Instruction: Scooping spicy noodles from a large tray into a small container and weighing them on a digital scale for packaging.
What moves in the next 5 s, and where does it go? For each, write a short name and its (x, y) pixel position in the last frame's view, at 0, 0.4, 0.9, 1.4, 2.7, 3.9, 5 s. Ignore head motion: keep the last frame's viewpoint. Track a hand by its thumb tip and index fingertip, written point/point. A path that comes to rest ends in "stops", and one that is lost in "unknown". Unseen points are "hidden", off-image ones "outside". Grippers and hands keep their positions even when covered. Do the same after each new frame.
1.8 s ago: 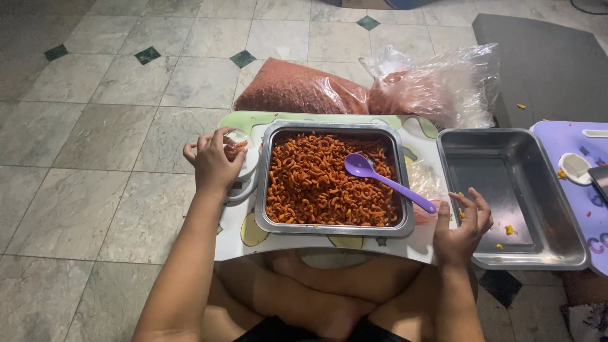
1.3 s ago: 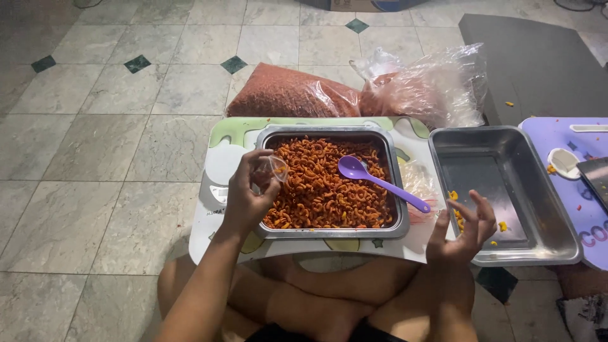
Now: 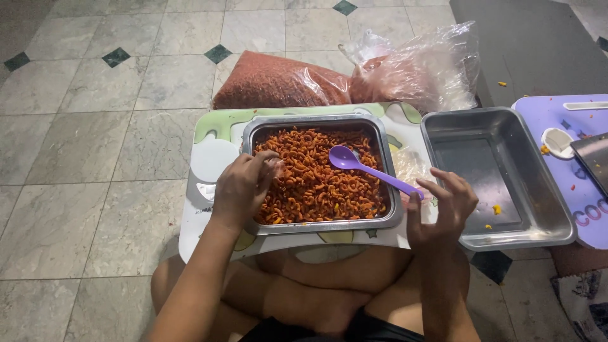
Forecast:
small clear plastic pouch: (270, 171) (241, 159) (206, 159) (204, 162) (257, 175) (524, 196) (441, 129)
left hand: (269, 175)/(275, 159) (256, 163)/(245, 137) (207, 152)/(190, 145) (162, 172)/(159, 166) (241, 177)/(242, 177) (205, 192)/(195, 188) (200, 192)/(190, 186)
right hand: (411, 192)/(418, 182) (430, 190)/(436, 182) (434, 191)/(437, 180) (438, 191)/(442, 181) (405, 194)/(410, 182) (518, 194)/(521, 178) (434, 134)/(440, 118)

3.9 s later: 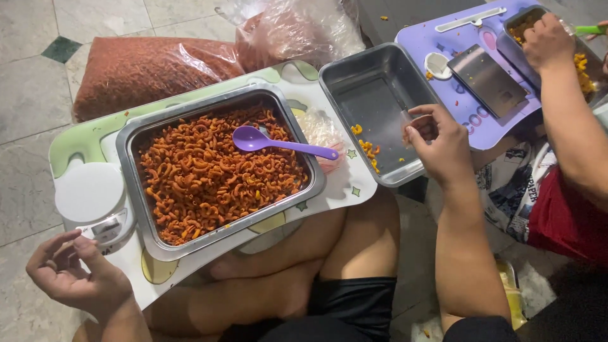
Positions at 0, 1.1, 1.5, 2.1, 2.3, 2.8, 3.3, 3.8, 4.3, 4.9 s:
small clear plastic pouch: (417, 130) (337, 82) (335, 94) stops
small clear plastic pouch: hidden hidden hidden hidden hidden (342, 114) (223, 177) (208, 180) (206, 183) (149, 172)
left hand: (78, 241)/(62, 242) (74, 243)/(55, 241) (72, 245)/(55, 242) (72, 244)/(54, 242) (72, 245)/(53, 243) (120, 233)/(112, 229) (247, 204)/(200, 151) (235, 201)/(197, 153) (217, 205)/(183, 163) (169, 181)/(128, 162)
right hand: (412, 130)/(411, 114) (332, 89)/(333, 71) (346, 93)/(346, 89) (330, 155)/(318, 138) (326, 141)/(323, 139) (321, 125)/(330, 102) (234, 196)/(258, 181) (219, 206)/(236, 191) (229, 189)/(234, 191) (306, 176)/(322, 155)

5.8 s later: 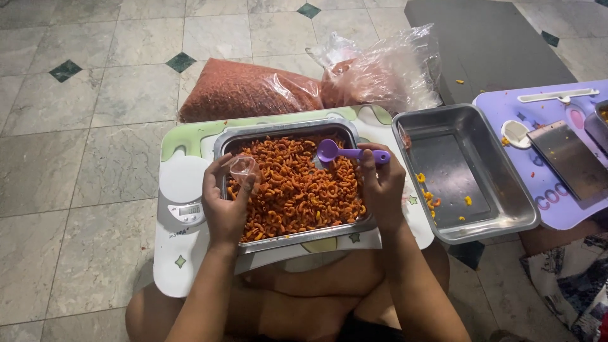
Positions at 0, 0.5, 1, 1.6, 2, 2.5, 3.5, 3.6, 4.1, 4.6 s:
small clear plastic pouch: (242, 170) (241, 168) (256, 177) (255, 174) (246, 173) stops
purple plastic spoon: (350, 153) (349, 157) (338, 152) (333, 148) (317, 164) (315, 180) (341, 152) (340, 152) (356, 150) (346, 157)
left hand: (254, 176)/(227, 157) (256, 176)/(231, 152) (270, 184)/(244, 152) (270, 186)/(244, 152) (264, 183)/(238, 153) (261, 182)/(232, 153) (261, 181)/(231, 154) (262, 181)/(231, 154) (260, 182)/(229, 155) (261, 182)/(225, 154)
right hand: (369, 151)/(359, 146) (380, 156)/(364, 154) (379, 161)/(365, 152) (356, 166)/(348, 150) (348, 172)/(330, 165) (359, 177)/(333, 176) (373, 161)/(357, 153) (369, 163)/(356, 153) (362, 167)/(355, 159) (362, 164)/(352, 158)

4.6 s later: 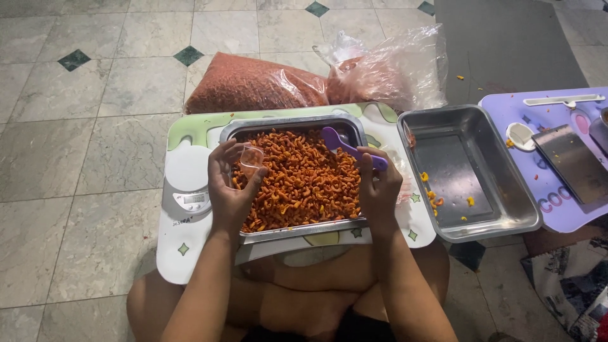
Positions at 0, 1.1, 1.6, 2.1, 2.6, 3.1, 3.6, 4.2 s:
small clear plastic pouch: (251, 161) (258, 164) (259, 167) (264, 170) (264, 167) (254, 165) (260, 167) (261, 166)
purple plastic spoon: (351, 151) (345, 148) (344, 146) (321, 159) (318, 154) (341, 151) (338, 148) (342, 152)
left hand: (267, 171)/(233, 143) (270, 171)/(243, 144) (272, 173)/(246, 145) (282, 177)/(252, 141) (279, 176)/(248, 142) (268, 170)/(243, 147) (276, 174)/(250, 145) (277, 173)/(250, 145)
right hand: (368, 157)/(359, 152) (370, 156)/(362, 149) (374, 156)/(365, 149) (370, 172)/(352, 159) (362, 170)/(346, 160) (363, 153)/(352, 151) (370, 165)/(362, 155) (360, 154)/(352, 151)

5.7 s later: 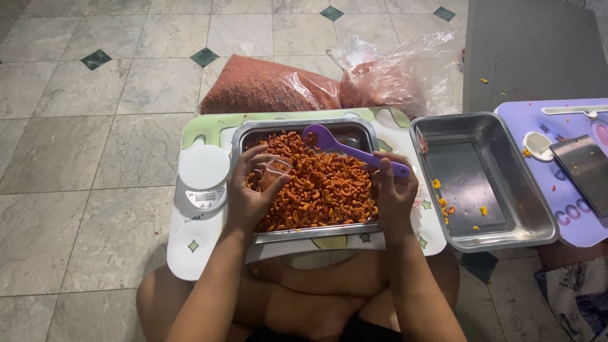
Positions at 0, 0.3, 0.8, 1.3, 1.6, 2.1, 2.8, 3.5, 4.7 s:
purple plastic spoon: (351, 151) (342, 153) (350, 155) (346, 153) (350, 152) (351, 154) (347, 154) (346, 151) (338, 157)
right hand: (387, 159)/(376, 153) (381, 166)/(370, 159) (383, 156)/(371, 154) (385, 163)/(373, 157) (385, 165)/(373, 158) (385, 157)/(373, 155) (365, 158)/(357, 154) (388, 162)/(373, 155) (384, 168)/(370, 158)

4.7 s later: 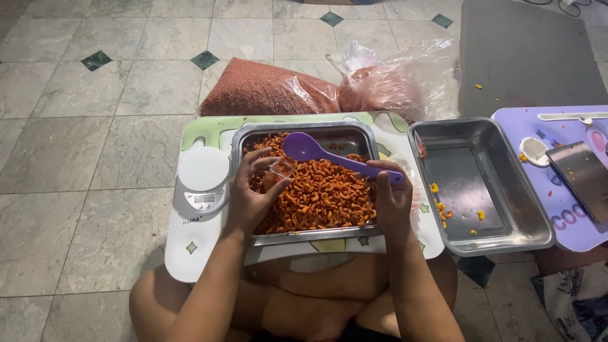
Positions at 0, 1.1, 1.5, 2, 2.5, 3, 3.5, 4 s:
purple plastic spoon: (338, 160) (342, 154) (350, 154) (341, 161) (346, 155) (344, 153) (347, 157) (342, 159)
right hand: (384, 171)/(370, 161) (381, 165)/(369, 158) (378, 162)/(369, 157) (365, 162)/(355, 160) (381, 159)/(369, 157) (384, 164)/(373, 157) (376, 160)/(365, 158) (369, 160)/(358, 159)

